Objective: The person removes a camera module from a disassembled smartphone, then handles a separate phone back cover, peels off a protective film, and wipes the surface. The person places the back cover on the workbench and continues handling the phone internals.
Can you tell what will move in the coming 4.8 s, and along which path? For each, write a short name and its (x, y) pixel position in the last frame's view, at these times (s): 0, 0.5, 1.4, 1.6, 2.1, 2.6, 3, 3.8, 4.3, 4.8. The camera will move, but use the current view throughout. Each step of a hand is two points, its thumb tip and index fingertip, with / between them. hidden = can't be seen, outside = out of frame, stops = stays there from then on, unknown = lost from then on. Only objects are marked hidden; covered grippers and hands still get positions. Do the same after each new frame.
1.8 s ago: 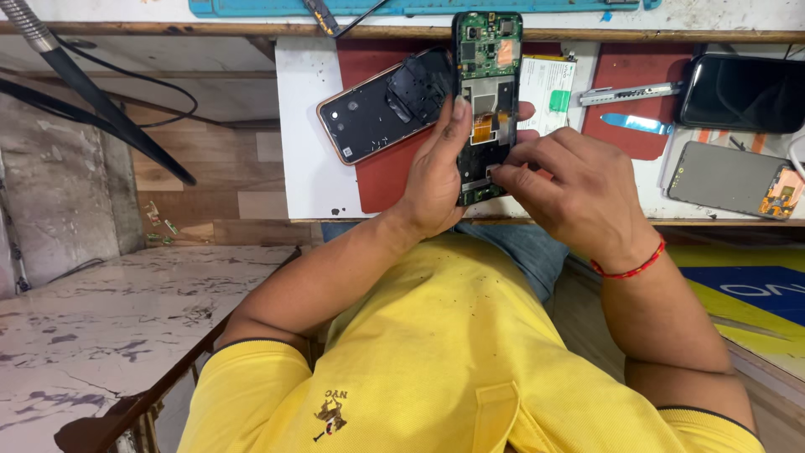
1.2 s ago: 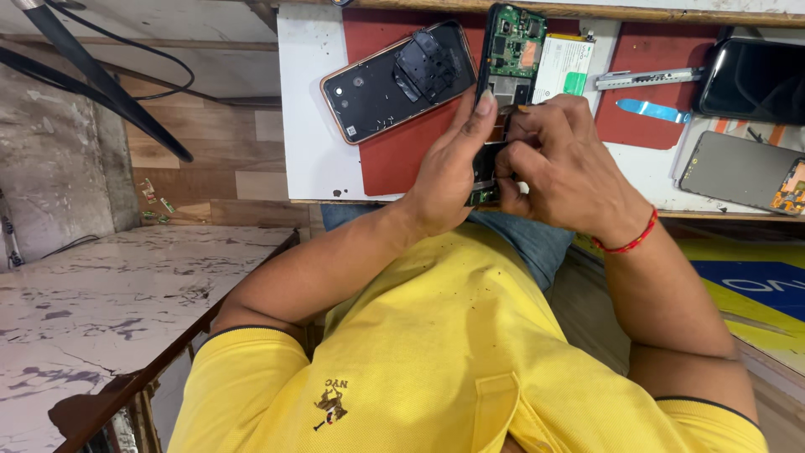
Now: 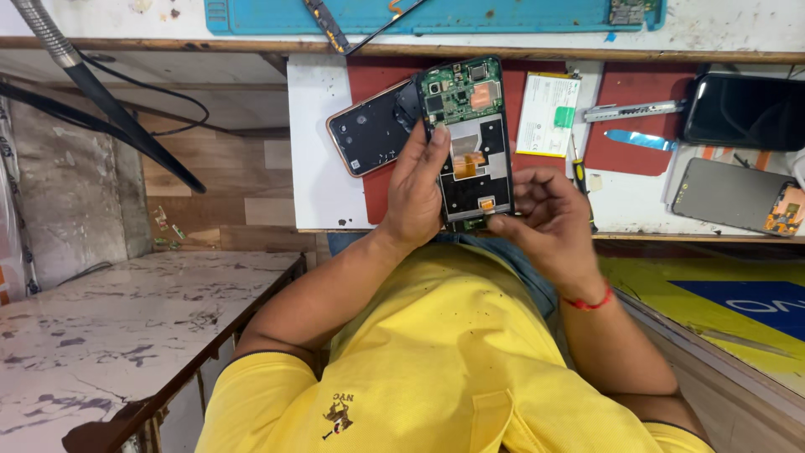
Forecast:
opened smartphone with exposed green circuit board: (468, 143) (503, 180) (507, 186) (508, 183) (511, 186) (514, 187) (516, 190) (517, 192) (521, 196) (522, 198)
left hand: (436, 130)/(461, 114) (486, 182)/(500, 143) (504, 180)/(509, 162) (501, 181)/(504, 159) (509, 182)/(513, 157) (513, 177)/(517, 159) (516, 182)/(519, 163) (513, 191)/(514, 160) (517, 191)/(522, 167) (519, 192)/(522, 169)
right hand: (491, 218)/(510, 172) (496, 188)/(523, 132) (532, 170)/(567, 127) (528, 176)/(539, 159) (526, 170)/(534, 162) (540, 179)/(523, 168) (542, 175)/(564, 131) (542, 180)/(561, 142) (535, 182)/(560, 146) (538, 182)/(562, 157)

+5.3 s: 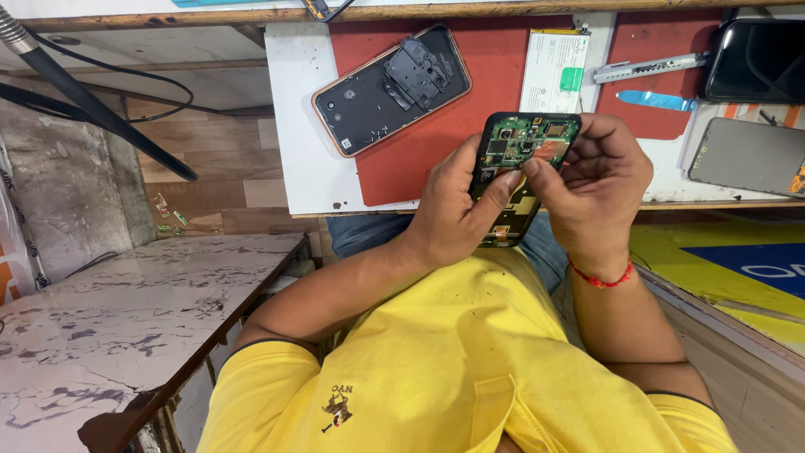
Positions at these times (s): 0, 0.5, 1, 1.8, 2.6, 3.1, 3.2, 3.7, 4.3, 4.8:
opened smartphone with exposed green circuit board: (519, 179) (514, 178) (517, 181) (518, 182) (519, 184) (492, 166) (491, 168) (501, 171) (502, 176) (505, 178)
left hand: (513, 175)/(515, 146) (510, 175)/(513, 143) (512, 175)/(517, 147) (513, 177)/(517, 150) (511, 181)/(515, 153) (469, 180)/(499, 125) (456, 181)/(483, 100) (468, 204)/(487, 98) (472, 213)/(481, 109) (489, 222)/(489, 113)
right hand: (535, 160)/(563, 126) (529, 157)/(535, 150) (529, 166)/(531, 168) (532, 170)/(567, 121) (546, 176)/(571, 125) (500, 159)/(531, 127) (509, 158)/(530, 149) (504, 176)/(528, 159) (491, 189)/(513, 167) (505, 177)/(514, 164)

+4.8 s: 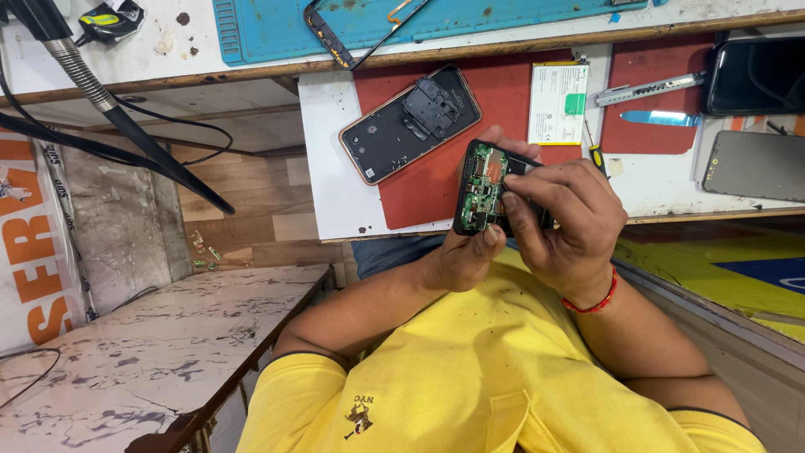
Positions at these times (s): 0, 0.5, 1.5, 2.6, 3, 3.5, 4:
opened smartphone with exposed green circuit board: (509, 193) (510, 193) (509, 196) (510, 198) (494, 195) (492, 188) (501, 194)
left hand: (495, 233)/(492, 136) (500, 233)/(494, 135) (500, 243)/(490, 141) (486, 258)/(487, 143) (480, 238)/(484, 140) (442, 238)/(477, 129) (474, 257)/(486, 138)
right hand: (510, 192)/(517, 180) (516, 190)/(523, 183) (509, 196)/(516, 188) (511, 203)/(515, 189) (514, 216)/(496, 193) (496, 221)/(503, 201) (512, 224)/(500, 209)

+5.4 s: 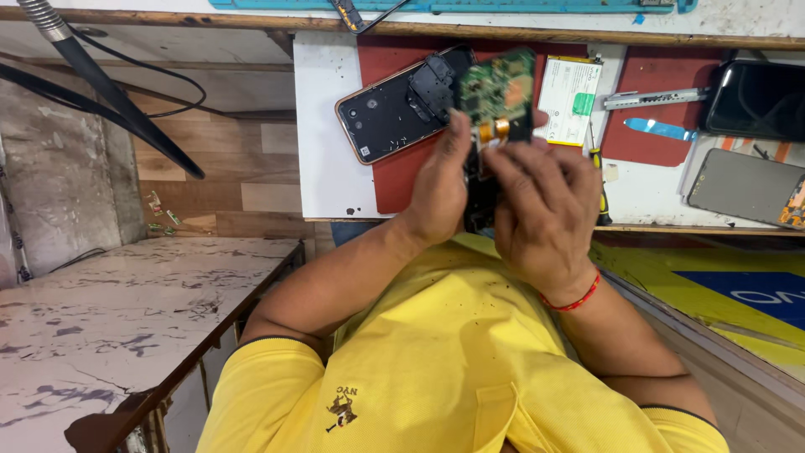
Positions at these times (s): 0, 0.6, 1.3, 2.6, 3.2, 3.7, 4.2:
opened smartphone with exposed green circuit board: (496, 138) (466, 109) (515, 213) (523, 180) stops
left hand: (451, 116)/(519, 122) (432, 111)/(453, 46) (475, 151)/(528, 117) (494, 228)/(490, 124) (499, 239)/(483, 131) (502, 251)/(486, 145) (516, 249)/(509, 146)
right hand: (513, 189)/(491, 147) (509, 189)/(520, 143) (547, 164)/(575, 125) (502, 188)/(516, 183) (510, 199)/(523, 196) (508, 216)/(522, 202) (528, 233)/(518, 207)

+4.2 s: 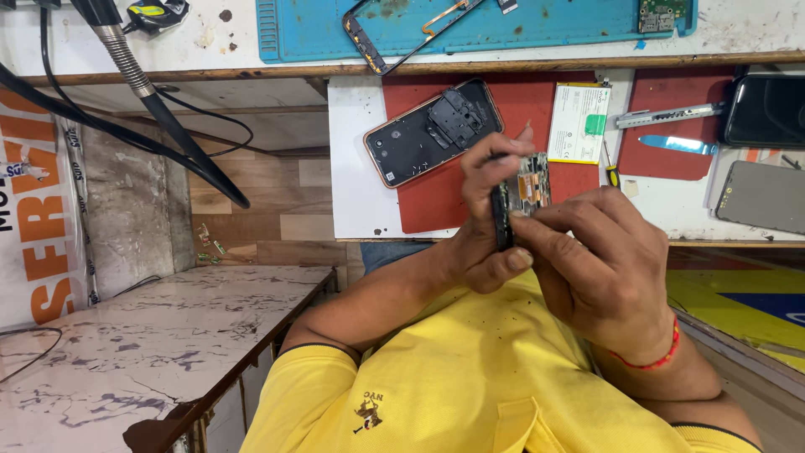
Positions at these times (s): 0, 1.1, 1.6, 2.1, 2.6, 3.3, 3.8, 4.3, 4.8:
opened smartphone with exposed green circuit board: (523, 195) (512, 240) (515, 244) (517, 248) (515, 248) (516, 246) (525, 246) (515, 245) (512, 183)
left hand: (521, 256)/(509, 160) (502, 190)/(523, 194) (514, 214)/(532, 202) (513, 217)/(532, 195) (511, 211)/(533, 198) (509, 213)/(532, 198) (519, 223)/(535, 201) (507, 209)/(532, 194) (428, 139)/(468, 151)
right hand: (532, 240)/(518, 215) (531, 199)/(551, 170) (532, 208)/(531, 204) (533, 206)/(529, 203) (535, 216)/(523, 208) (526, 208)/(542, 186) (534, 223)/(557, 197) (527, 217)/(541, 184) (545, 190)/(560, 128)

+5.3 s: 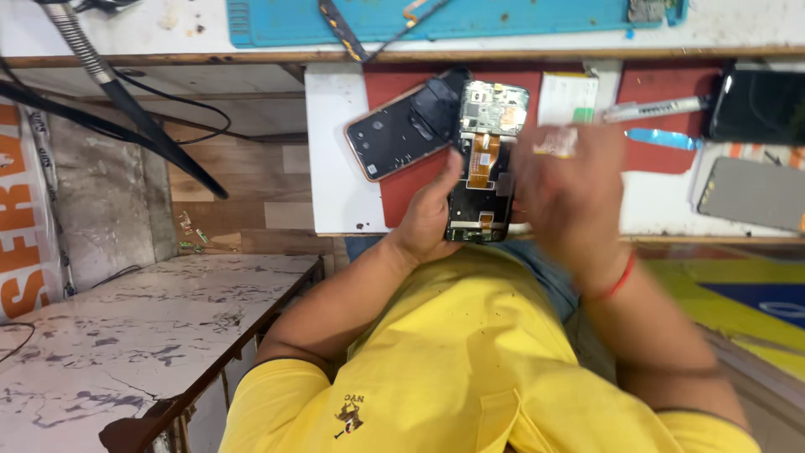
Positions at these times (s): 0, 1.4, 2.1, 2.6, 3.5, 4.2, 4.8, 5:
opened smartphone with exposed green circuit board: (485, 162) (359, 155) (384, 155) (457, 172) (476, 172) (489, 181) stops
black plastic motherboard cover: (438, 108) (438, 108) (450, 107) (555, 131) (551, 123) (505, 140) (500, 149) (501, 149)
left hand: (456, 150)/(510, 162) (305, 146)/(382, 123) (338, 133)/(398, 115) (430, 135)/(473, 135) (449, 139)/(487, 136) (458, 159)/(486, 145) (466, 156)/(493, 155) (482, 159)/(500, 153)
right hand: (510, 153)/(509, 135) (511, 136)/(521, 125) (455, 110)/(477, 105) (555, 137)/(557, 124) (553, 129)/(556, 116) (526, 146)/(543, 123) (523, 150)/(534, 128) (522, 152)/(538, 129)

